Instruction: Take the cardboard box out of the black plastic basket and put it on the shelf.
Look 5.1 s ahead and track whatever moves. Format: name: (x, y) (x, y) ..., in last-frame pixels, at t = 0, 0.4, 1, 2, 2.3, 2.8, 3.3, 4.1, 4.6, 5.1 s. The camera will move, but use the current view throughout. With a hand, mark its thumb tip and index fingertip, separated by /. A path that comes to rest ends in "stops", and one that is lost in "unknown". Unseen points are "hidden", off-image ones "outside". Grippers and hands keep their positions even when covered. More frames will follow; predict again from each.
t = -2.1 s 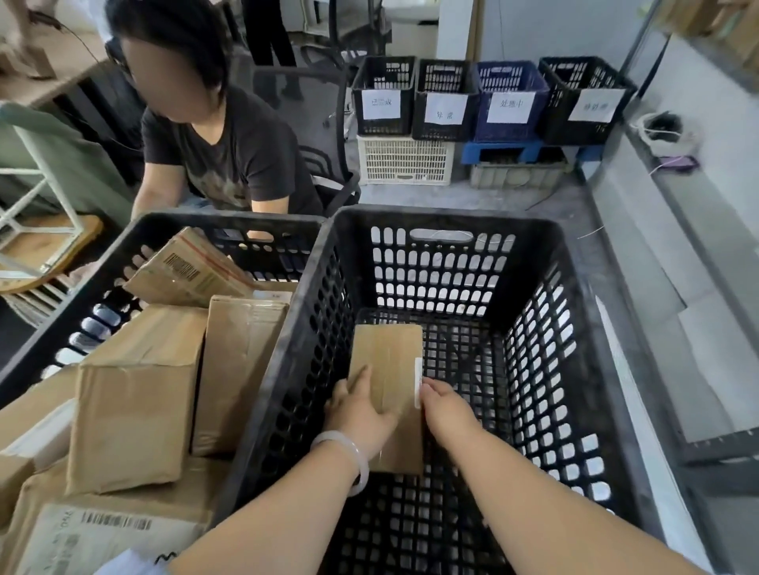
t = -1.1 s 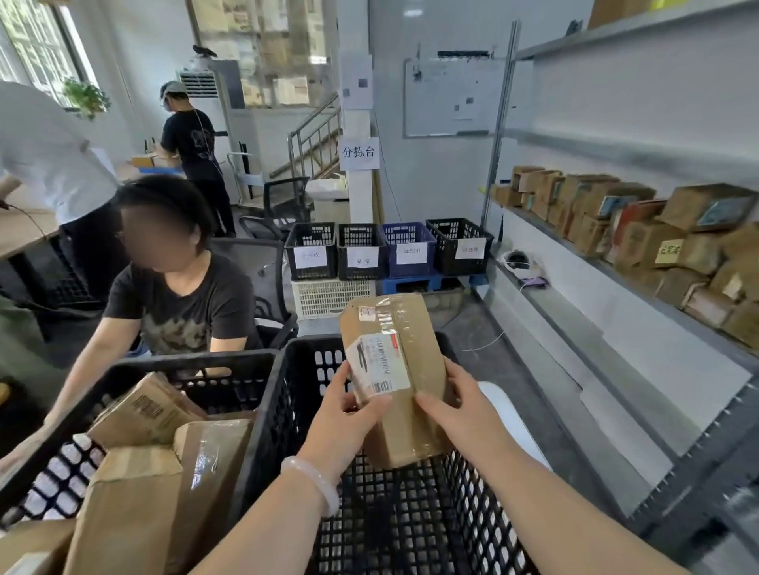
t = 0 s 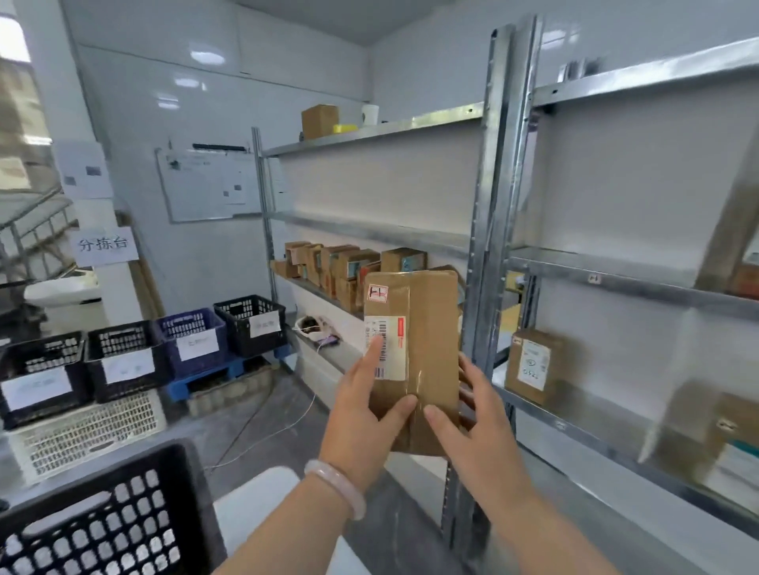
tall taped cardboard box marked 1-1: (412, 359) (584, 295) (621, 253) (551, 218) (551, 218) (559, 217) stops
left hand: (413, 395)/(383, 333) (563, 332)/(544, 280) (604, 278)/(586, 238) (541, 241)/(532, 208) (542, 240)/(533, 209) (534, 264)/(522, 236) (468, 396)/(436, 366) unknown
right hand: (426, 407)/(456, 354) (602, 349)/(625, 294) (647, 302)/(661, 254) (569, 257)/(575, 226) (564, 259)/(569, 228) (552, 279)/(554, 249) (495, 402)/(482, 350) unknown

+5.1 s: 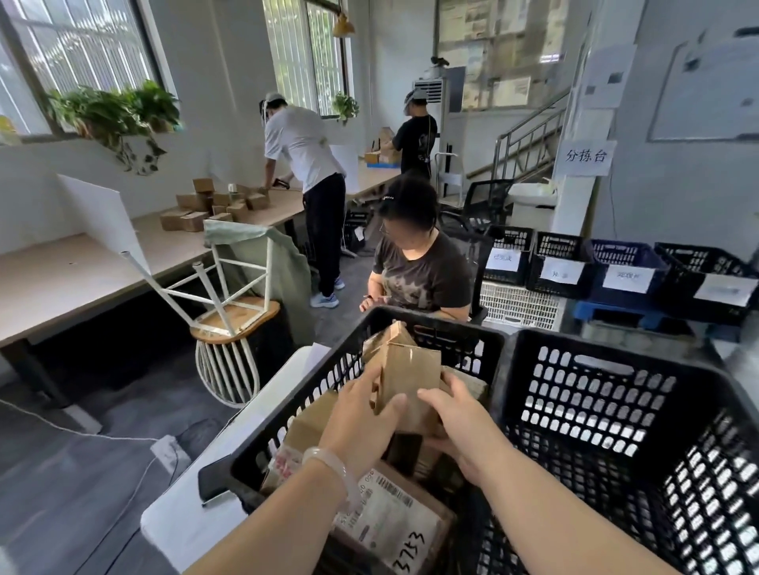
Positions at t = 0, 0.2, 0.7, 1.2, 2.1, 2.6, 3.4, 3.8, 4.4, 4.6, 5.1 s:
long cardboard box marked 2-3 and 7022: (409, 388) (388, 365) (384, 320) (413, 303) (363, 347) (416, 349) hidden hidden hidden hidden hidden
left hand: (406, 392)/(389, 364) (370, 356)/(367, 361) (375, 351)/(367, 349) (393, 357)/(379, 332) (391, 351)/(383, 284) (451, 340)/(449, 295) unknown
right hand: (417, 388)/(428, 362) (414, 366)/(413, 335) (388, 371)/(376, 341) (422, 349)/(466, 327) (433, 298)/(488, 241) (448, 381)/(532, 319) unknown

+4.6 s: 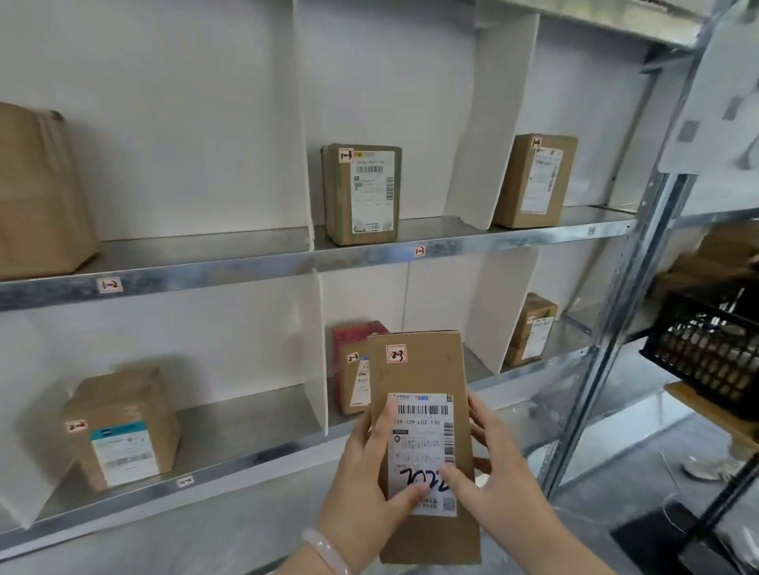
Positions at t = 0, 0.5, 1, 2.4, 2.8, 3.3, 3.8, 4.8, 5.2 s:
long cardboard box marked 2-3 and 7022: (423, 446) (444, 387) (465, 331) (458, 324) (469, 318) hidden hidden hidden hidden
left hand: (431, 481)/(390, 396) (449, 428)/(424, 362) (459, 369)/(442, 319) (455, 361)/(418, 342) (426, 404)/(397, 380) outside unknown
right hand: (439, 470)/(464, 391) (465, 422)/(483, 368) (491, 382)/(495, 339) (481, 381)/(476, 349) (444, 402)/(425, 370) outside unknown

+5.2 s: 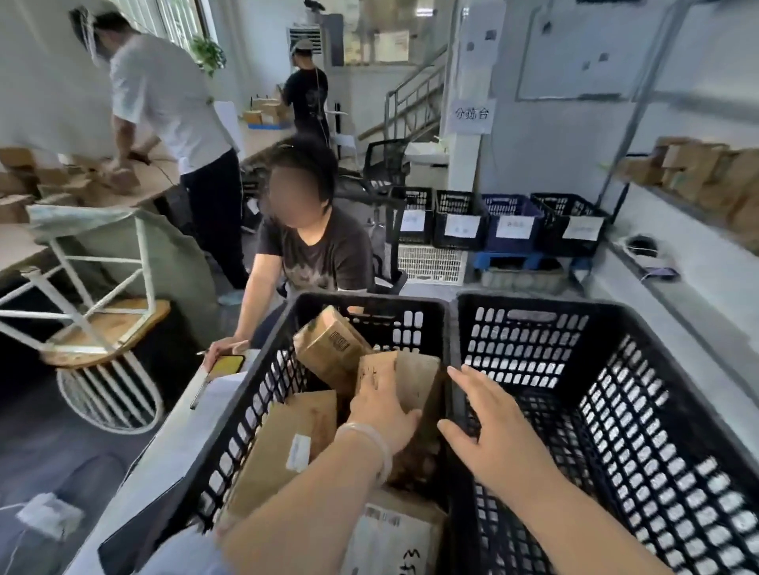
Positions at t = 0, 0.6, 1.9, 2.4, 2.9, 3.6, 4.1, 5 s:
leaf-printed cardboard box marked 2-2: (401, 409) (404, 417) (402, 329) (405, 323) (403, 395) (547, 380) outside hidden
left hand: (415, 409)/(384, 358) (376, 399)/(365, 370) (353, 323)/(362, 316) (406, 341)/(354, 306) (401, 365)/(391, 298) (543, 349)/(502, 283) unknown
right hand: (439, 418)/(448, 363) (420, 400)/(436, 349) (436, 365)/(451, 325) (441, 364)/(487, 317) (442, 360)/(455, 296) (603, 400)/(691, 352) unknown

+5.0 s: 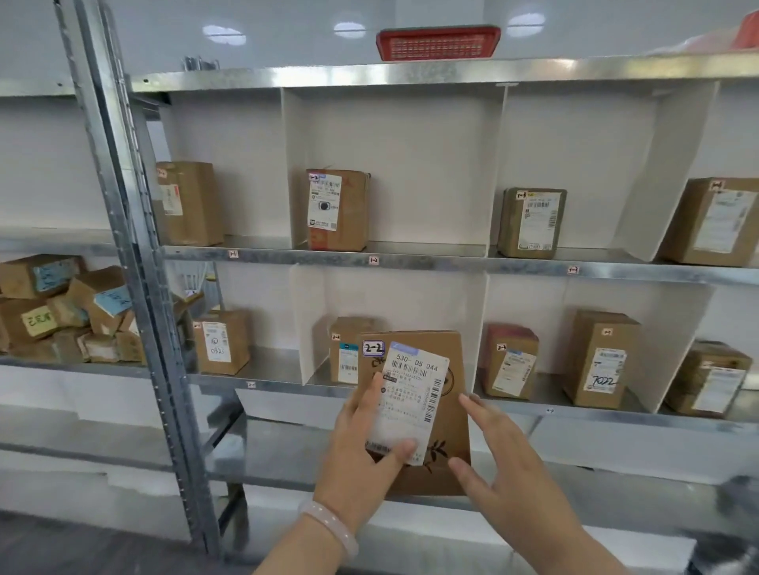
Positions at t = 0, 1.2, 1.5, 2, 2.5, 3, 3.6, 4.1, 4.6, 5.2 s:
leaf-printed cardboard box marked 2-2: (412, 411) (411, 344) (415, 337) (415, 355) stops
left hand: (412, 440)/(382, 375) (410, 362)/(394, 326) (414, 357)/(393, 326) (412, 380)/(397, 362) (386, 384)/(369, 355) (209, 470)/(169, 446) unknown
right hand: (443, 459)/(462, 395) (424, 369)/(430, 347) (428, 360)/(431, 340) (434, 370)/(433, 353) (400, 379)/(398, 356) (244, 460)/(222, 409) unknown

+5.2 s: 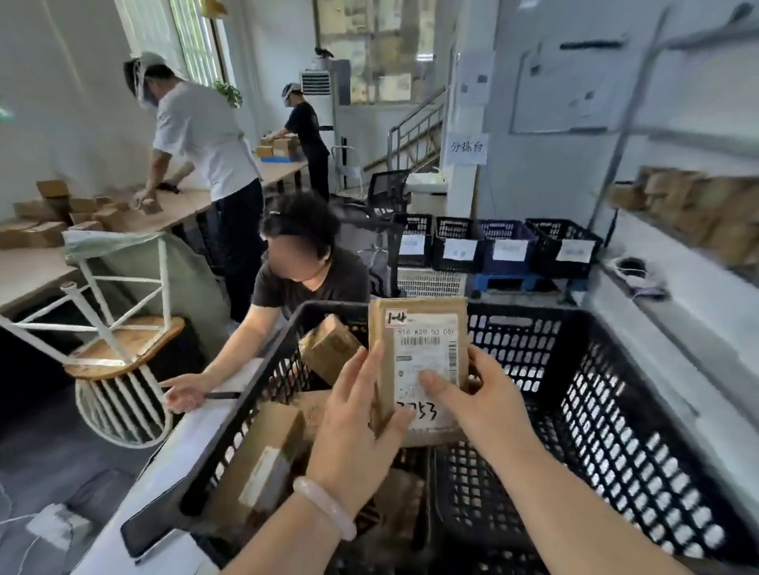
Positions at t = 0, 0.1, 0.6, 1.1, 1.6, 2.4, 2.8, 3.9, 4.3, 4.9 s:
small cardboard box marked 1-4 and 3753: (419, 371) (454, 374) outside hidden hidden hidden hidden hidden hidden hidden
left hand: (411, 407)/(384, 344) (446, 407)/(421, 338) outside unknown
right hand: (421, 375)/(439, 342) (456, 380)/(475, 349) outside unknown

